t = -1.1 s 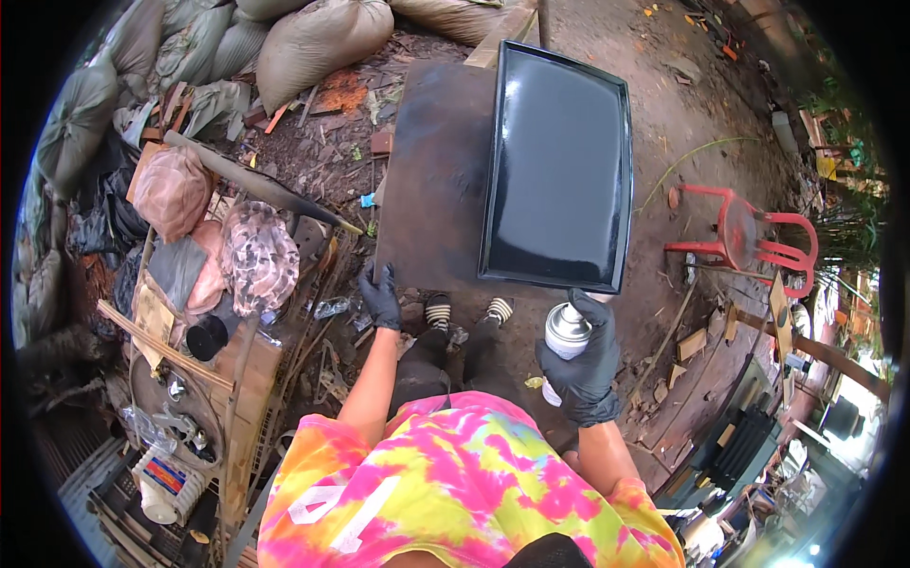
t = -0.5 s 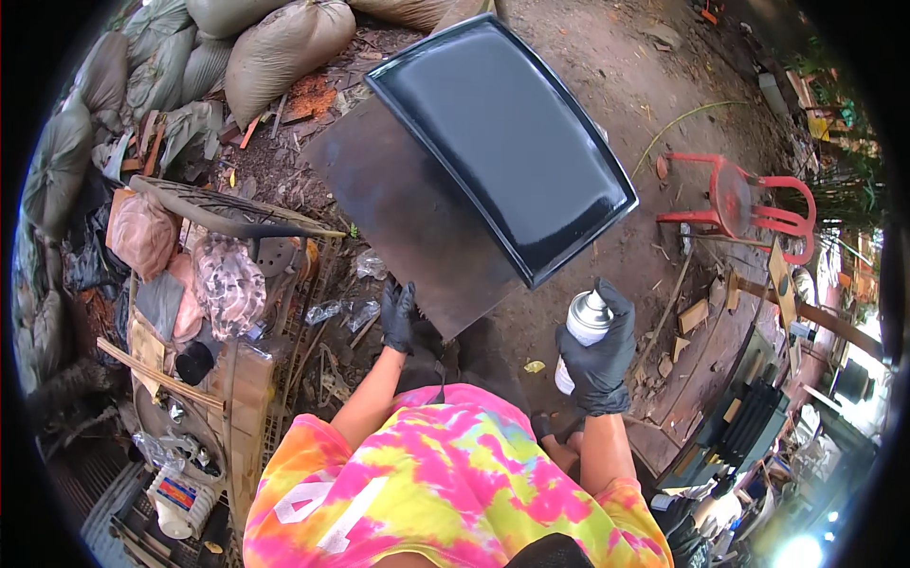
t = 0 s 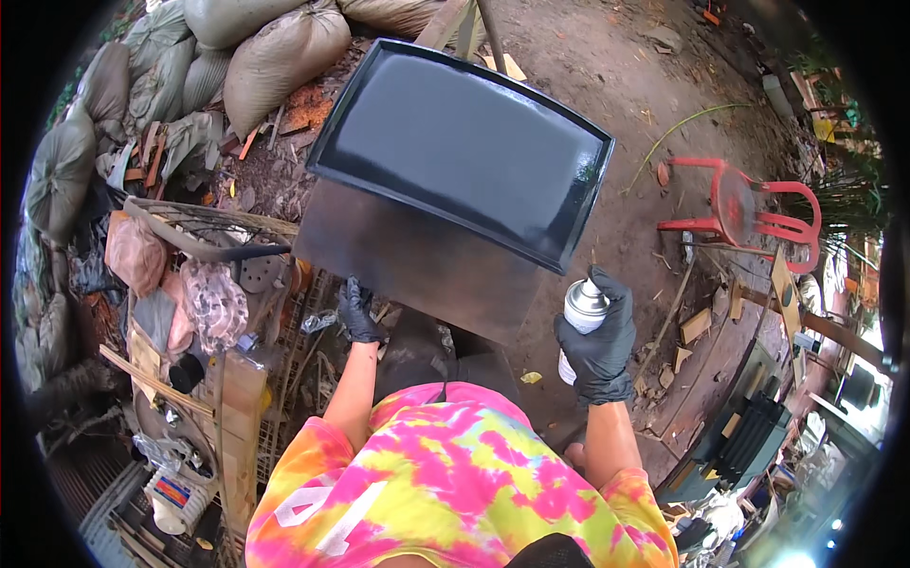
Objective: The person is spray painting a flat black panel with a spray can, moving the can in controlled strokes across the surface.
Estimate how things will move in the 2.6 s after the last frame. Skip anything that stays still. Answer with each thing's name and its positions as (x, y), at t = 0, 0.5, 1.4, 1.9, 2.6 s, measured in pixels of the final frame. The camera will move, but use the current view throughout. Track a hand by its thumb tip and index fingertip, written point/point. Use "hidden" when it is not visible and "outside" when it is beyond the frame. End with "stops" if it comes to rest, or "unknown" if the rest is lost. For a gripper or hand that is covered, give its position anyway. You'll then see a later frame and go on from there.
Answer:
white spray paint can: (582, 319) (512, 276) (503, 344) (459, 346) (497, 386)
glossy black rectangular panel: (462, 149) (474, 154) (459, 171) (473, 172) (458, 193)
dark brown square work board: (434, 244) (439, 240) (443, 216) (433, 221) (441, 252)
left hand: (351, 280)/(353, 270) (317, 290)/(325, 280) (403, 322)/(407, 315) (414, 322)/(419, 310) (371, 294)/(379, 288)
right hand: (565, 314)/(593, 278) (493, 279)/(515, 231) (484, 344)/(508, 302) (444, 350)/(459, 307) (480, 382)/(510, 350)

